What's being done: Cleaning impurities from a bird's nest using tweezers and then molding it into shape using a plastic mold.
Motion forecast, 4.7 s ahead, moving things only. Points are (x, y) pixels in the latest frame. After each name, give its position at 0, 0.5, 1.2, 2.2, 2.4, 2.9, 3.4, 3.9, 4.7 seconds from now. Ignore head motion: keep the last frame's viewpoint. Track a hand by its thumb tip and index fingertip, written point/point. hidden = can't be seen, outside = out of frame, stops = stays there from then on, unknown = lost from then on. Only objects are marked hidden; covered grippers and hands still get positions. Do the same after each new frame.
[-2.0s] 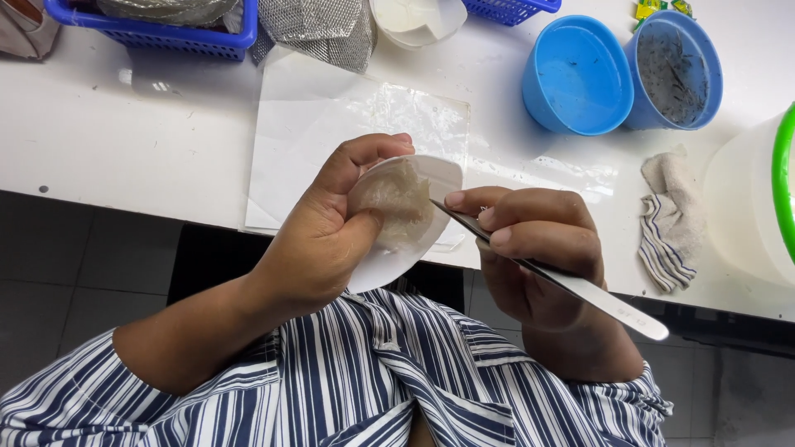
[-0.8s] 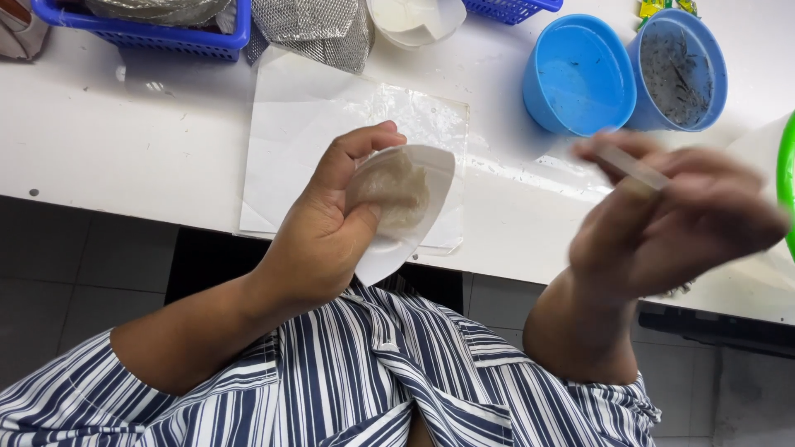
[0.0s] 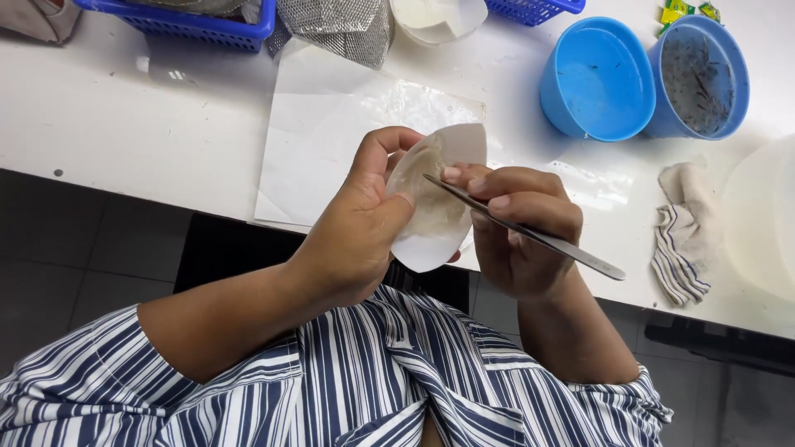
metal tweezers: (524, 228) (518, 227) (529, 231) (467, 137) (500, 116) (535, 168) stops
white plastic mold: (437, 199) (439, 195) (438, 199) (404, 206) (376, 178) (387, 187) (462, 184) (426, 164) (367, 132)
cup-shaped bird's nest: (426, 195) (429, 194) (428, 197) (398, 198) (363, 175) (371, 186) (480, 171) (558, 161) (546, 171)
left hand: (416, 201)/(423, 144) (423, 208)/(427, 148) (420, 210)/(425, 148) (393, 204)/(401, 152) (324, 133)/(365, 128) (338, 140)/(380, 132) (452, 234)/(494, 161) (412, 188)/(448, 92) (520, 4)/outside
right hand: (486, 210)/(503, 210) (484, 215)/(496, 209) (488, 221)/(504, 216) (440, 150)/(442, 133) (521, 145)/(498, 129) (400, 254)/(398, 201) (518, 189)/(460, 139) (632, 189)/(575, 127) (616, 194)/(561, 138)

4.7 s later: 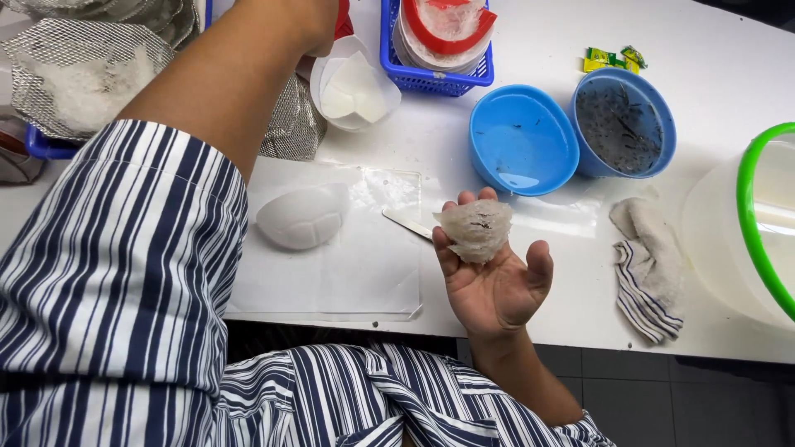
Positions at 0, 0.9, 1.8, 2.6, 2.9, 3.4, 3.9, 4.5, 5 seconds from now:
cup-shaped bird's nest: (476, 228) (473, 239) (389, 304) (399, 306) (398, 310) (390, 314) (386, 318) (383, 315) (362, 306)
red perforated plastic mold: hidden (389, 293) (393, 313) (401, 316) (400, 321) (395, 320) (391, 325) (387, 319) (363, 308)
left hand: (385, 109)/(406, 25) (360, 289)/(422, 236) (355, 309)/(423, 254) (376, 317)/(430, 251) (371, 323)/(429, 256) (364, 322)/(428, 257) (356, 326)/(431, 262) (344, 310)/(421, 256) (328, 277)/(402, 260)
right hand: (540, 246)/(487, 195) (559, 301)/(497, 188) (435, 327)/(400, 300) (412, 302)/(412, 303) (414, 308)/(405, 324) (439, 317)/(412, 322) (416, 360)/(379, 317) (480, 325)/(463, 302) (422, 271)/(413, 265)

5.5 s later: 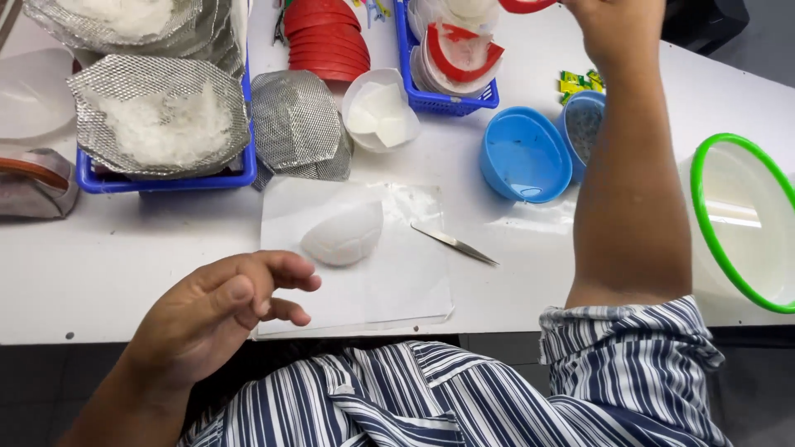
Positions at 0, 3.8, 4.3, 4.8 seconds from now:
white plastic mold: (343, 232) (343, 232) (448, 181) (449, 190)
wire mesh piece with nest fibers: hidden hidden (274, 239) (338, 258)

